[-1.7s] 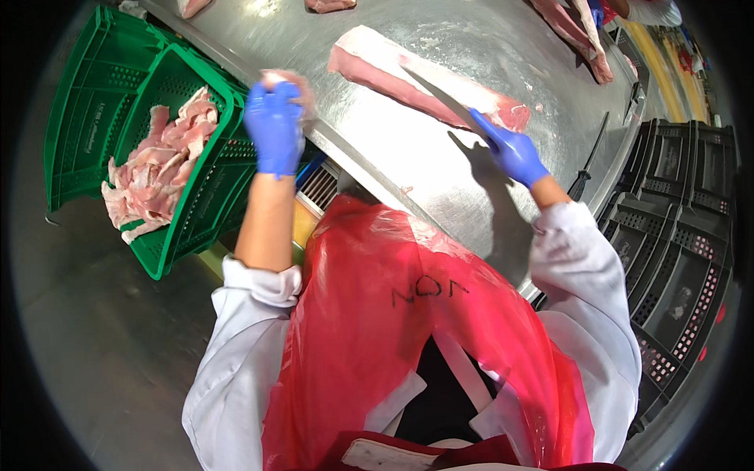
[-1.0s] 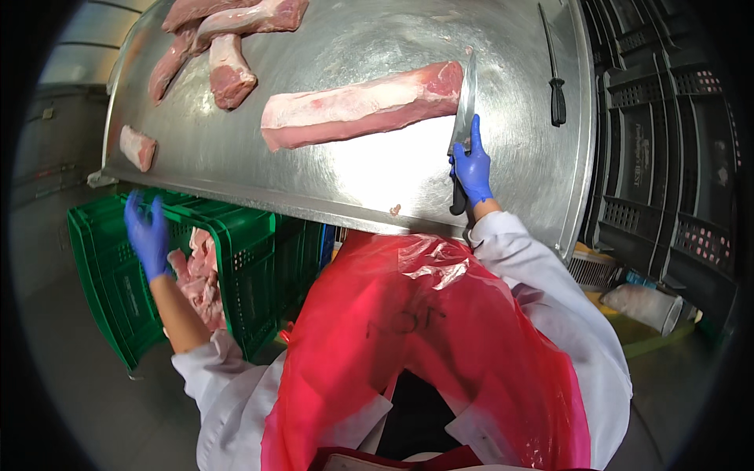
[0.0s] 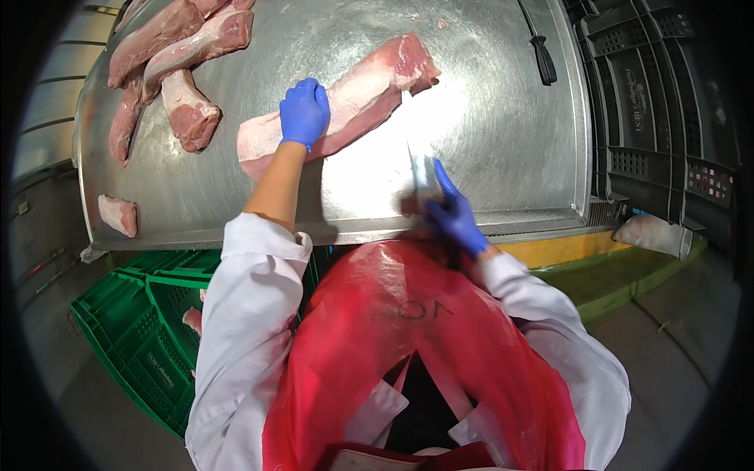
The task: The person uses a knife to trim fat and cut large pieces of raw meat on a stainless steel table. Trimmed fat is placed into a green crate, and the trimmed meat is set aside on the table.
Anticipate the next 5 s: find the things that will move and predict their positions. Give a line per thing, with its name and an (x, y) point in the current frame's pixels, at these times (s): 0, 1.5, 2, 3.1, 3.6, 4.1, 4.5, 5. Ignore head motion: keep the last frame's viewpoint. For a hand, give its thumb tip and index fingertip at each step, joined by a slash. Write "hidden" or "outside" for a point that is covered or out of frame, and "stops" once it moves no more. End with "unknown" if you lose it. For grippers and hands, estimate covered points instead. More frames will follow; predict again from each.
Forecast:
large knife with black handle: (421, 171) (395, 142) (351, 111) (283, 181) (241, 165) (324, 105) (331, 113) (433, 86)
long pork loin: (344, 108) (333, 104) (333, 104) (333, 104) (333, 104) (333, 104) (333, 104) (322, 115)
long strip of fat: hidden (359, 46) (338, 64) (187, 184) (139, 347) (138, 391) hidden hidden
left hand: (325, 87)/(319, 86) (367, 20)/(360, 29) (337, 8)/(332, 15) (65, 115)/(72, 108) unknown
right hand: (433, 182)/(449, 146) (396, 139)/(389, 100) (351, 122)/(345, 83) (292, 182)/(277, 151) (258, 187)/(243, 154) (357, 115)/(327, 95) (360, 131)/(341, 104) (443, 123)/(441, 82)

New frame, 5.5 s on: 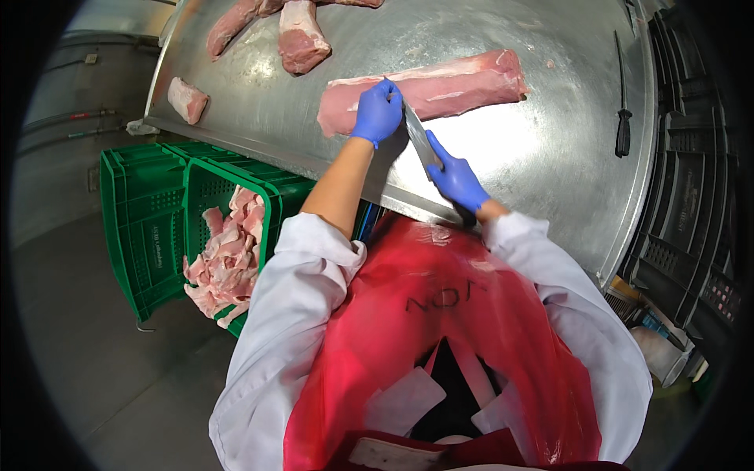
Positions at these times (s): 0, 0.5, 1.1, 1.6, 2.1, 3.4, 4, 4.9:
large knife with black handle: (424, 147) (392, 131) (401, 120) (506, 109) (492, 84) (458, 117) (445, 156) (349, 188)
long pork loin: (424, 92) (424, 92) (424, 92) (423, 95) (440, 110) (435, 116) stops
thin sliver of fat: (390, 89) (369, 90) (211, 164) hidden hidden hidden hidden hidden
wide pink strip of fat: hidden hidden hidden hidden hidden (434, 84) (419, 84) (203, 185)
left hand: (398, 92)/(395, 94) (376, 65)/(374, 66) (178, 192)/(179, 194) (364, 105)/(346, 75) (426, 133)/(404, 110) (447, 56)/(443, 61) (430, 43)/(429, 43) (117, 211)/(117, 196)
right hand: (429, 160)/(429, 123) (391, 139)/(394, 106) (408, 133)/(414, 101) (504, 112)/(514, 82) (489, 102)/(495, 74) (458, 113)/(461, 82) (445, 151)/(446, 117) (373, 201)/(351, 172)

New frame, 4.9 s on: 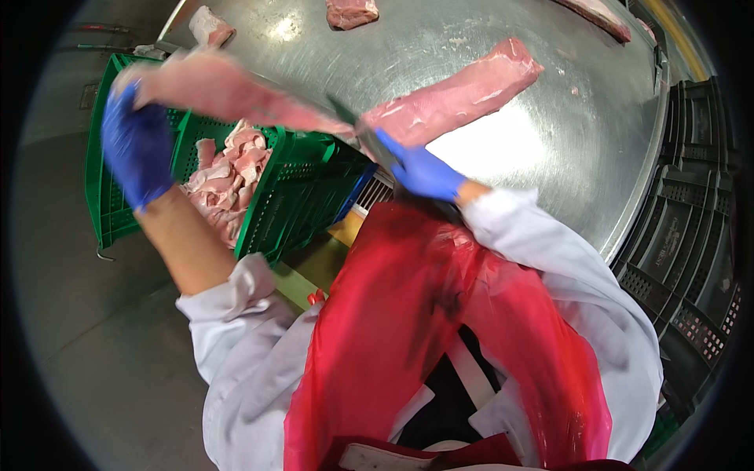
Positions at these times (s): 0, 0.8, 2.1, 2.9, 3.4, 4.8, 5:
large knife with black handle: (371, 141) (481, 150) (573, 227) (568, 204) (546, 237) (569, 235) (575, 161)
long pork loin: (454, 100) (432, 90) (691, 100) hidden hidden hidden hidden
thick fat-capped pork loin: (351, 12) (351, 12) (351, 12) outside (363, 3) (469, 78) (498, 115)
left hand: (126, 93)/(133, 75) (426, 96)/(412, 82) (708, 121)/(701, 117) (372, 7)/outside (361, 26)/(352, 23) (472, 97)/(478, 76) (499, 143)/(504, 115)
right hand: (390, 160)/(378, 126) (495, 189)/(495, 152) (565, 254)/(584, 233) (556, 238)/(576, 215) (531, 269)/(556, 250) (551, 249)/(574, 238) (565, 188)/(593, 175)

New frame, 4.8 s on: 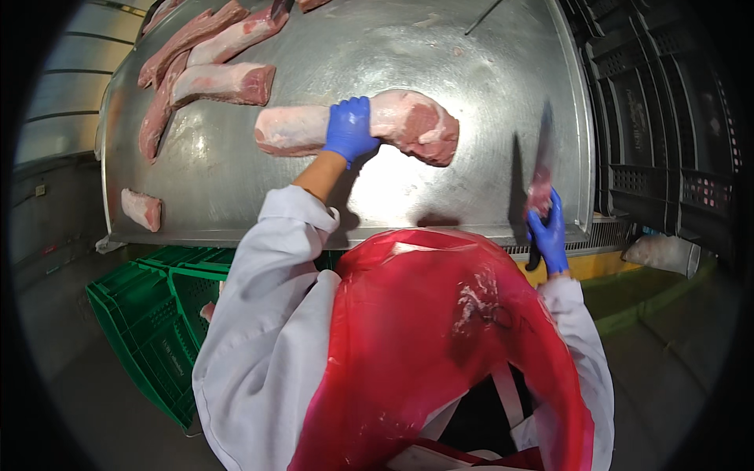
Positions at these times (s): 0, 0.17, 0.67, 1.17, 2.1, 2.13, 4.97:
large knife with black handle: (540, 188) (502, 119) (561, 148) (505, 167) (470, 166) (472, 179) (425, 159)
thick fat-capped pork loin: (357, 126) (396, 140) (436, 162) (415, 149) stops
long strip of fat: hidden hidden (513, 130) (499, 110) (494, 99) (492, 97) (146, 366)
left hand: (376, 132)/(367, 109) (425, 156)/(413, 128) (511, 129)/(511, 120) (502, 104)/(498, 105) (506, 73)/(506, 78) (505, 73)/(505, 78) (69, 392)/(67, 376)
right hand: (531, 212)/(545, 187) (509, 150)/(526, 119) (548, 160)/(572, 142) (505, 179)/(514, 144) (470, 181)/(474, 144) (471, 187)/(475, 149) (425, 174)/(428, 136)

